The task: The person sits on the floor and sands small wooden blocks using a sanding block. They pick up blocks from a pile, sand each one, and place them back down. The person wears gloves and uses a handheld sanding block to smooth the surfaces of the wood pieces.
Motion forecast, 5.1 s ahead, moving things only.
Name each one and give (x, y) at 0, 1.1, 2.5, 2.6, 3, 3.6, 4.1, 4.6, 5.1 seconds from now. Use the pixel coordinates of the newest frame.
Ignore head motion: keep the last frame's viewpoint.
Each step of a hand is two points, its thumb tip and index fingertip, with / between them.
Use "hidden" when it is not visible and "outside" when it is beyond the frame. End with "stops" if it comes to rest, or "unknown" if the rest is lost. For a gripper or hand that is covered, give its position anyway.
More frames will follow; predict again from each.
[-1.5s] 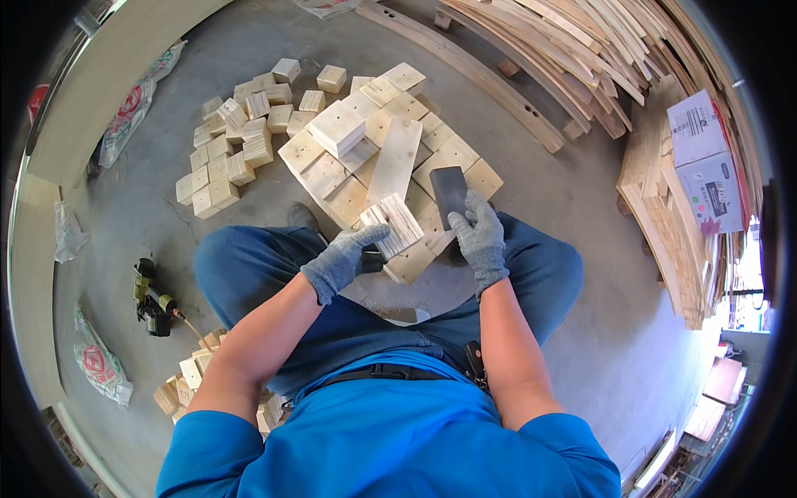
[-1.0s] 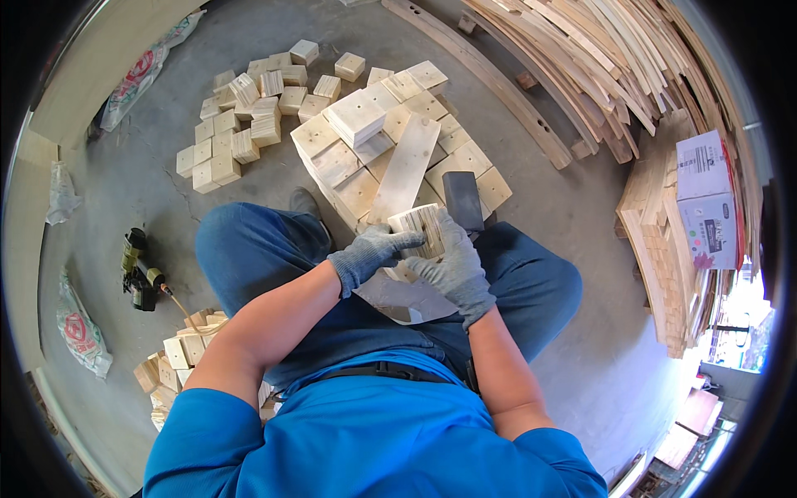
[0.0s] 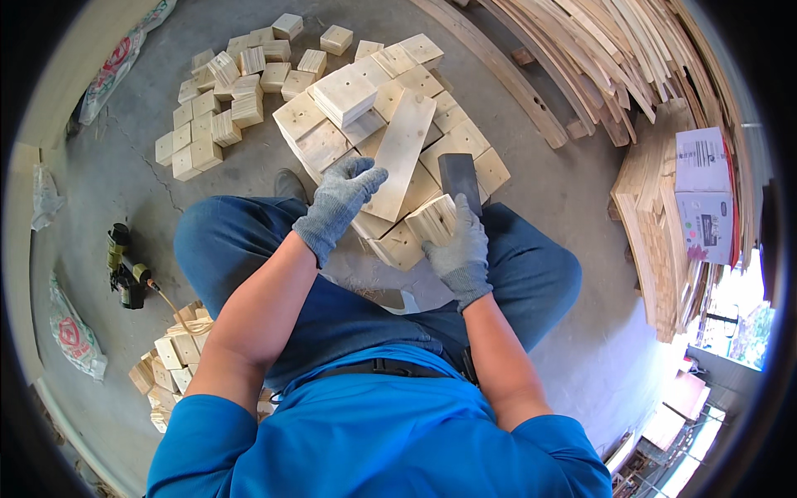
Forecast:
pale square wooden block: (433, 223) (500, 103) (441, 72) stops
left hand: (383, 171)/(375, 166) (443, 192)/(435, 172) (435, 195)/(421, 182) (435, 193)/(421, 180) (442, 195)/(427, 178) (424, 215)/(427, 199) (384, 215)/(386, 200) (376, 211)/(379, 190) (373, 201)/(360, 171)
right hand: (426, 243)/(462, 195) (518, 116)/(514, 107) (457, 71)/(452, 78) (457, 69)/(451, 79) (478, 78)/(473, 86) (479, 189)/(481, 177) (449, 207)/(480, 183) (437, 197)/(472, 169) (431, 195)/(466, 167)

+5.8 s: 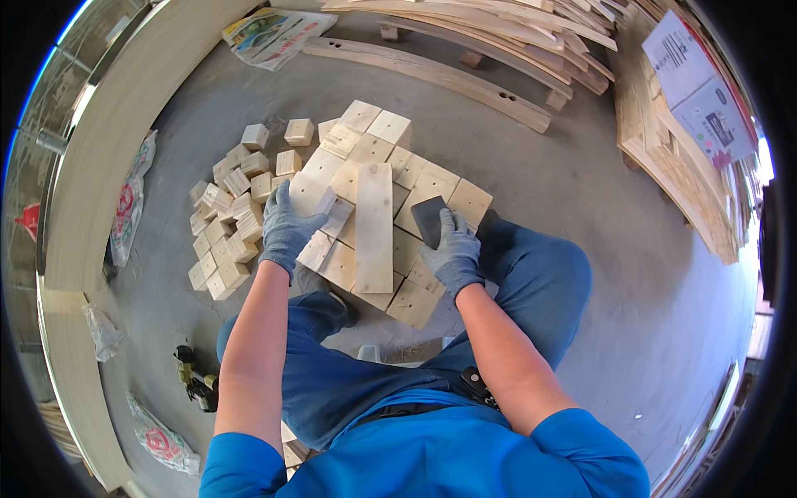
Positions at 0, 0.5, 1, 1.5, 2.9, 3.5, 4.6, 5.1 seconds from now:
pale square wooden block: (310, 199) (309, 210) (371, 243) (372, 252) (380, 245) (385, 242) (376, 251) (383, 237)
dark gray sanding block: (432, 222) (429, 220) (431, 221) (430, 218) (368, 209) (394, 272) (374, 239) (392, 262)
left hand: (320, 217)/(284, 181) (299, 217)/(282, 211) (354, 249)/(349, 247) (366, 287)/(330, 244) (401, 267)/(366, 226) stops
right hand: (424, 247)/(446, 210) (424, 245)/(443, 211) (424, 245)/(443, 211) (423, 243)/(442, 203) (370, 235)/(367, 194) (401, 299)/(391, 259) (379, 266)/(367, 231) (399, 292)/(386, 254)

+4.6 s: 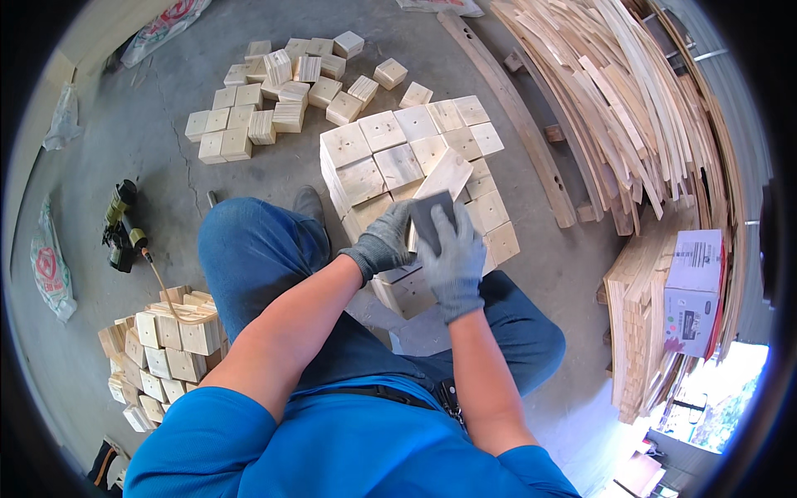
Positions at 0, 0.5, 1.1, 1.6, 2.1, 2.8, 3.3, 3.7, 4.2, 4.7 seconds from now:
pale square wooden block: (418, 228) (432, 221) (428, 229) stops
dark gray sanding block: (435, 219) (437, 249) (448, 187) (437, 273) (459, 190) (459, 196) (446, 273) (459, 196) (443, 265) (443, 186)
right hand: (422, 244)/(438, 209) (423, 277)/(440, 240) (436, 205)/(454, 176) (424, 298)/(439, 262) (445, 211)/(464, 180) (448, 215)/(466, 185) (431, 300)/(451, 265) (448, 215)/(466, 185) (429, 291)/(446, 256) (433, 207)/(448, 176)

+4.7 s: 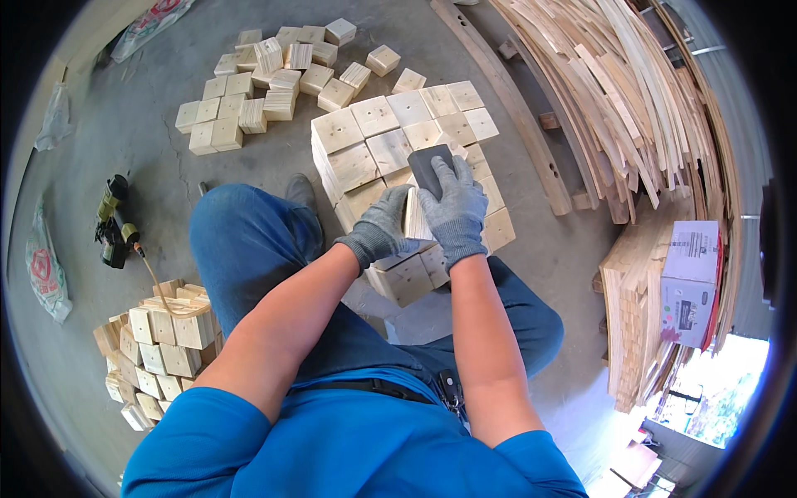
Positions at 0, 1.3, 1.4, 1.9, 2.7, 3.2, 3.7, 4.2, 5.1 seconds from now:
pale square wooden block: (420, 215) (426, 212) (427, 214) (420, 217) (424, 216) (426, 213) (423, 217) (413, 210) (412, 200)
dark gray sanding block: (433, 171) (430, 245) (432, 256) (447, 188) (457, 177) (434, 245) (472, 177) (503, 239) (491, 228)
left hand: (422, 243)/(414, 188) (421, 243)/(413, 191) (422, 242)/(412, 190) (416, 238)/(410, 188) (418, 238)/(411, 190) (420, 243)/(411, 192) (418, 244)/(410, 188) (401, 236)/(395, 170) (391, 232)/(405, 182)
right hand: (424, 192)/(438, 160) (421, 272)/(434, 236) (420, 284)/(433, 249) (436, 211)/(453, 178) (445, 197)/(463, 167) (424, 275)/(435, 239) (462, 196)/(484, 168) (493, 252)/(513, 237) (479, 247)/(503, 226)

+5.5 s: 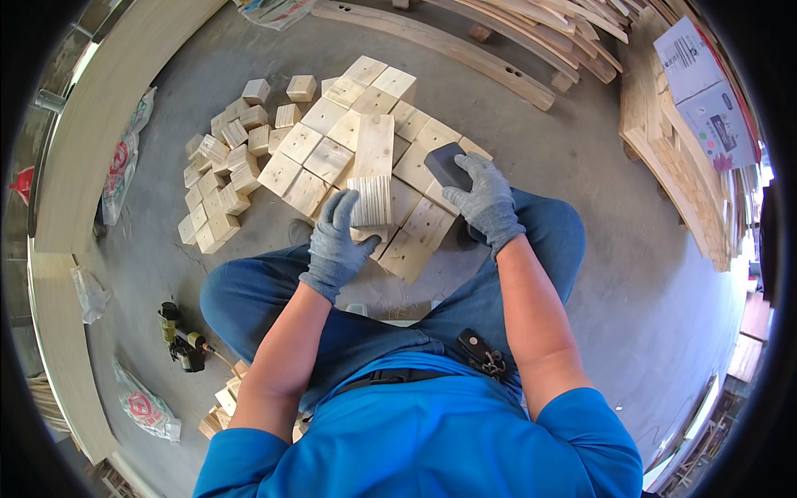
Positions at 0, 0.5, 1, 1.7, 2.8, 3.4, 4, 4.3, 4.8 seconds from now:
pale square wooden block: (370, 202) (372, 201) (383, 193) (385, 193) (383, 186) (387, 193) stops
dark gray sanding block: (450, 167) (459, 176) (416, 193) (376, 145) (383, 203) (374, 148) (403, 203) (387, 141) (511, 145)
left hand: (372, 240)/(352, 192) (374, 236)/(355, 180) (390, 222)/(361, 178) (390, 219)/(363, 176) (395, 222)/(364, 178) (395, 219)/(363, 176) (394, 219)/(365, 178) (391, 221)/(363, 178) (391, 230)/(354, 174)
right hand: (447, 191)/(459, 158) (456, 198)/(469, 168) (414, 223)/(423, 183) (379, 168)/(376, 135) (390, 232)/(379, 195) (378, 174)/(375, 139) (408, 230)/(401, 192) (389, 160)/(391, 128) (501, 145)/(513, 126)

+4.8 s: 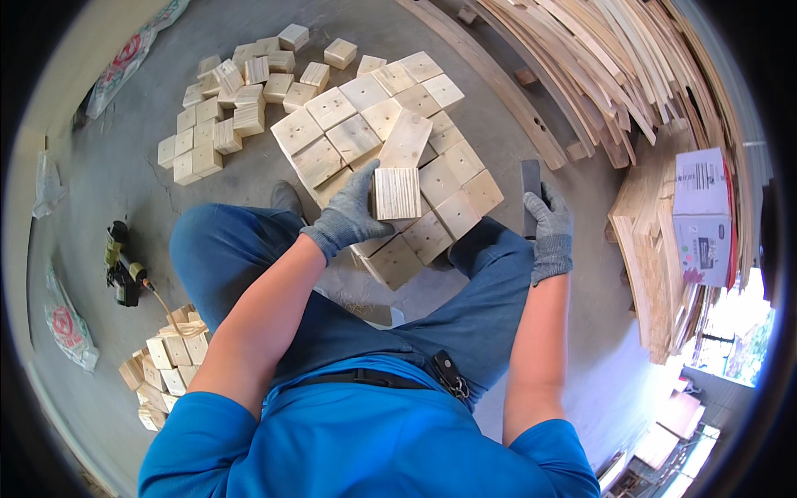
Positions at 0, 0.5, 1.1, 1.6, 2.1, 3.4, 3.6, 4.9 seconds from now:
dark gray sanding block: (532, 197) (512, 188) (505, 183) (487, 187) (409, 225) (393, 167) (393, 144) (420, 232)
left hand: (392, 232)/(374, 162) (379, 222)/(372, 163) (379, 224)/(385, 176) (378, 231)/(385, 185) (389, 223)/(376, 158) (390, 226)/(381, 167) stops
right hand: (526, 194)/(538, 180) (506, 193)/(527, 180) (497, 192)/(519, 175) (478, 201)/(500, 182) (402, 257)/(419, 217) (387, 197)/(398, 158) (387, 174)/(400, 139) (413, 261)/(426, 222)

